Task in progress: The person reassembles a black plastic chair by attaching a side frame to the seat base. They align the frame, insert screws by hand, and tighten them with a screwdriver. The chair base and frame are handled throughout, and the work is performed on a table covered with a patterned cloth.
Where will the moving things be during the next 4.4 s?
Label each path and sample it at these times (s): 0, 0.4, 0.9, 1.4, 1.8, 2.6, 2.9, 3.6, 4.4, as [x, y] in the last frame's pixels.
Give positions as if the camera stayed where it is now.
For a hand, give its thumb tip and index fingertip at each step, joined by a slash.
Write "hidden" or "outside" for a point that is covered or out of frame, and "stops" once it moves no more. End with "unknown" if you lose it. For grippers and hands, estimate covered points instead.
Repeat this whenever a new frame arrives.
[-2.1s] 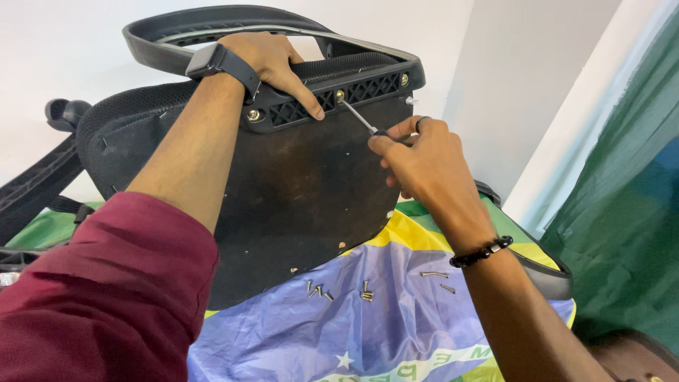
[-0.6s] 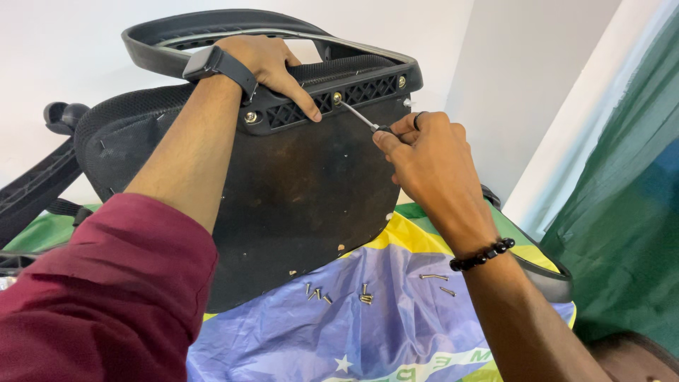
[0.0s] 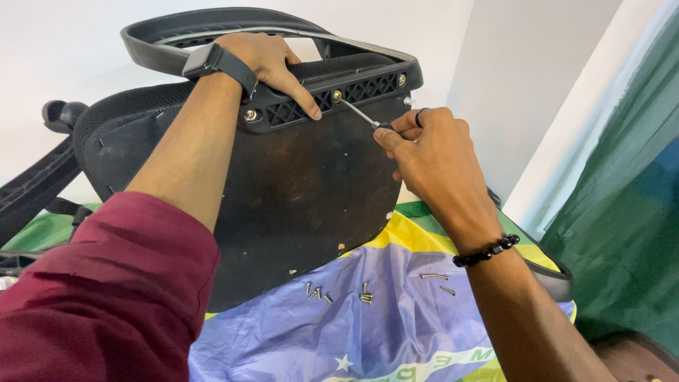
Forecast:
black chair seat with armrest: [271, 183] [270, 183] [267, 185] [267, 184] [267, 185] [253, 182] stops
black-handled screwdriver: [385, 129] [385, 129] [390, 152] [387, 138] [390, 149] [368, 133] [367, 135] [373, 141] [376, 149]
left hand: [304, 123]/[290, 85] [305, 122]/[291, 88] [305, 125]/[291, 90] [306, 124]/[293, 88] [301, 124]/[286, 94] [339, 128]/[283, 96] stops
right hand: [378, 133]/[392, 138] [380, 134]/[396, 135] [383, 127]/[381, 149] [379, 143]/[390, 162] [373, 128]/[368, 150] [366, 135]/[373, 162] [366, 136]/[374, 160] [369, 139]/[372, 156] [377, 131]/[365, 152]

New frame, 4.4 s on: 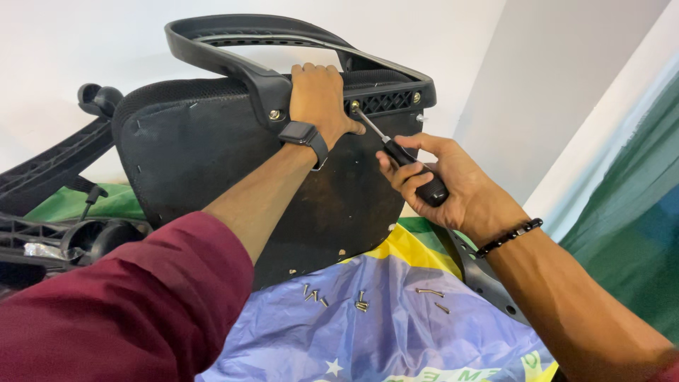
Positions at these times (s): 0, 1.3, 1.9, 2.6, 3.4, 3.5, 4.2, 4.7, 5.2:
black chair seat with armrest: [278, 180] [276, 183] [276, 181] [281, 164] [321, 160] [330, 153] [334, 121] [287, 155] [295, 170]
black-handled screwdriver: [401, 157] [396, 158] [413, 251] [424, 249] [411, 233] [412, 230] [423, 179] [396, 187] [410, 182]
left hand: [362, 134]/[323, 93] [358, 139]/[322, 95] [359, 143]/[326, 101] [401, 123]/[366, 98] [402, 115]/[389, 62] [400, 97]/[385, 43] [260, 53]/[238, 42] [190, 93]/[180, 96] [195, 95]/[184, 104]
right hand: [404, 140]/[391, 159] [393, 138]/[372, 158] [407, 231]/[396, 249] [417, 239]/[420, 253] [394, 223]/[400, 228] [392, 217]/[395, 227] [395, 174]/[416, 181] [371, 193]/[391, 189] [388, 183]/[408, 188]

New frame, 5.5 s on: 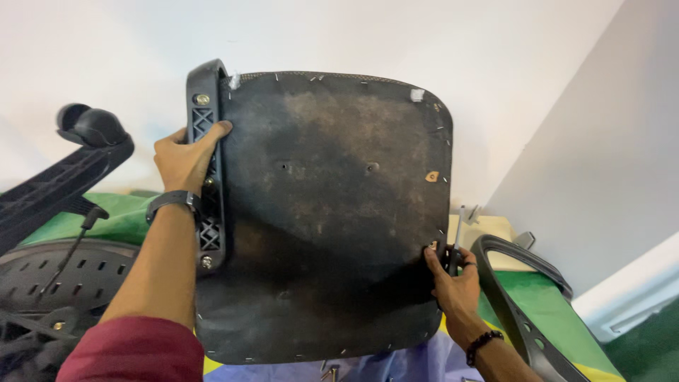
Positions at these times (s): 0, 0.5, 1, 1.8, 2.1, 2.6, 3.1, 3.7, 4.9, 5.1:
black chair seat with armrest: [324, 218] [347, 235] [360, 251] [336, 249] [348, 247] [350, 246] [332, 248] [334, 247] [335, 209] [329, 189]
black-handled screwdriver: [455, 253] [465, 251] [457, 249] [455, 272] [498, 314] [537, 345] [525, 351] [526, 353] [494, 352] [494, 352]
left hand: [225, 126]/[212, 130] [281, 141]/[247, 139] [302, 172]/[275, 163] [387, 286]/[372, 259] [404, 321]/[393, 297] [425, 319]/[420, 311] [377, 326]/[362, 356] [289, 295]/[288, 320] [237, 252]/[210, 273] [223, 268]/[206, 277]
right hand: [427, 252]/[453, 253] [434, 264]/[457, 254] [431, 270]/[455, 265] [442, 292]/[454, 288] [479, 329]/[489, 327] [513, 359]/[523, 352] [505, 370]/[510, 352] [497, 364]/[509, 347] [430, 184]/[433, 207] [436, 178]/[430, 206]

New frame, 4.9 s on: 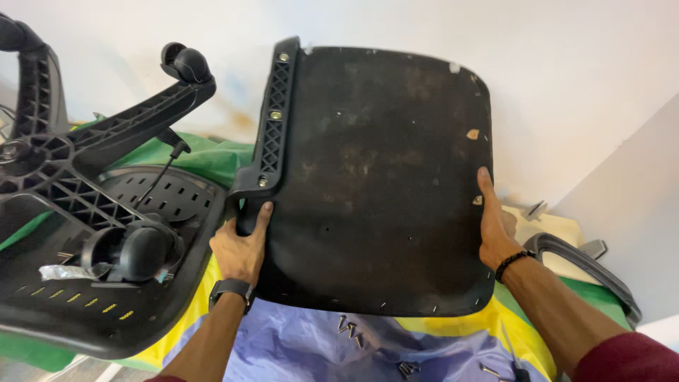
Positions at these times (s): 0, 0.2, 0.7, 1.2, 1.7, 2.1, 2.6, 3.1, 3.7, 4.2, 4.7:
black chair seat with armrest: [373, 183] [371, 160] [372, 158] [378, 170] [396, 153] [395, 156] [399, 154] [391, 154] stops
black plastic armrest frame: [578, 276] [578, 276] [578, 276] [578, 276] [578, 276] [578, 276] [578, 276] [578, 276] [578, 276] [579, 333] [573, 321]
left hand: [270, 208]/[246, 223] [257, 220]/[242, 225] [241, 232]/[246, 236] [260, 216]/[212, 234] [254, 181]/[231, 194] [235, 151]/[208, 161] [210, 32]/[191, 70] [204, 27]/[190, 65] stops
right hand: [484, 172]/[484, 198] [492, 167]/[480, 197] [509, 161]/[499, 190] [533, 121]/[503, 172] [578, 172]/[550, 151] [567, 185]/[554, 175] [565, 176]/[528, 166] [554, 201]/[519, 211] [525, 309]/[558, 314] [515, 337]/[552, 327] [527, 327]/[551, 313]

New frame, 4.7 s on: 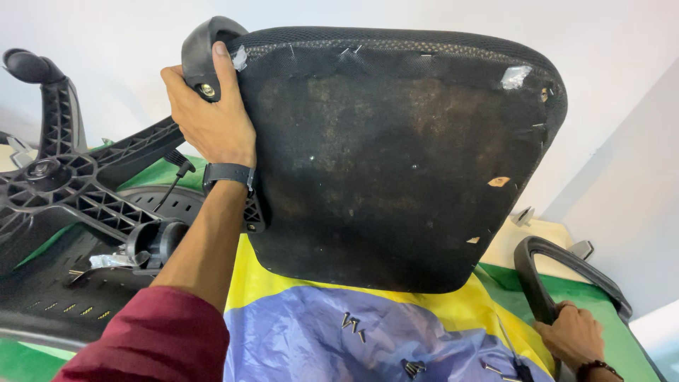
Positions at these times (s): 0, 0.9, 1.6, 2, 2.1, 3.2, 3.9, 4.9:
black chair seat with armrest: [387, 159] [379, 162] [383, 161] [383, 164] [383, 161] [362, 161] [371, 167] [367, 166]
black plastic armrest frame: [573, 306] [627, 275] [617, 118] [547, 114] [541, 115] [478, 124] [570, 149] [494, 142]
left hand: [219, 48]/[205, 81] [221, 58]/[202, 80] [223, 54]/[173, 45] [408, 19]/[362, 35] [450, 18]/[408, 23] [480, 16]/[442, 3] [488, 39]/[436, 22] [492, 66]/outside
right hand: [536, 326]/[559, 311] [596, 279]/[625, 255] [599, 145]/[624, 111] [535, 183]/[545, 151] [523, 196]/[536, 164] [583, 144]/[552, 105] [585, 91]/[583, 69] [479, 264]/[511, 226]

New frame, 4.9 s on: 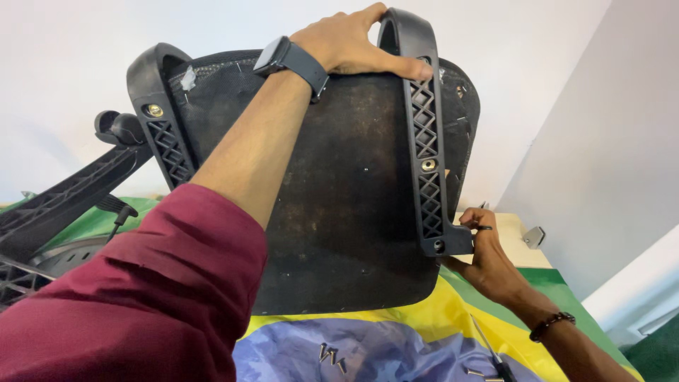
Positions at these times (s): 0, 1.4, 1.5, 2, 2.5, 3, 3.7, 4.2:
black chair seat with armrest: [324, 180] [314, 180] [314, 178] [314, 176] stops
black plastic armrest frame: [426, 143] [442, 137] [443, 137] [441, 138] [442, 136] [438, 143] [441, 145] [442, 147]
left hand: [418, 80]/[380, 7] [437, 126]/[412, 43] [435, 130]/[425, 34] [439, 125]/[422, 26] [436, 136]/[423, 48] [438, 136]/[424, 39] [437, 138]/[414, 53] [437, 139]/[418, 52]
right hand: [439, 257]/[459, 217] [415, 137]/[465, 99] [414, 138]/[465, 100] [412, 143]/[463, 100] [407, 139]/[466, 99] [401, 220]/[450, 175] [451, 299]/[463, 287] [401, 354]/[400, 343]

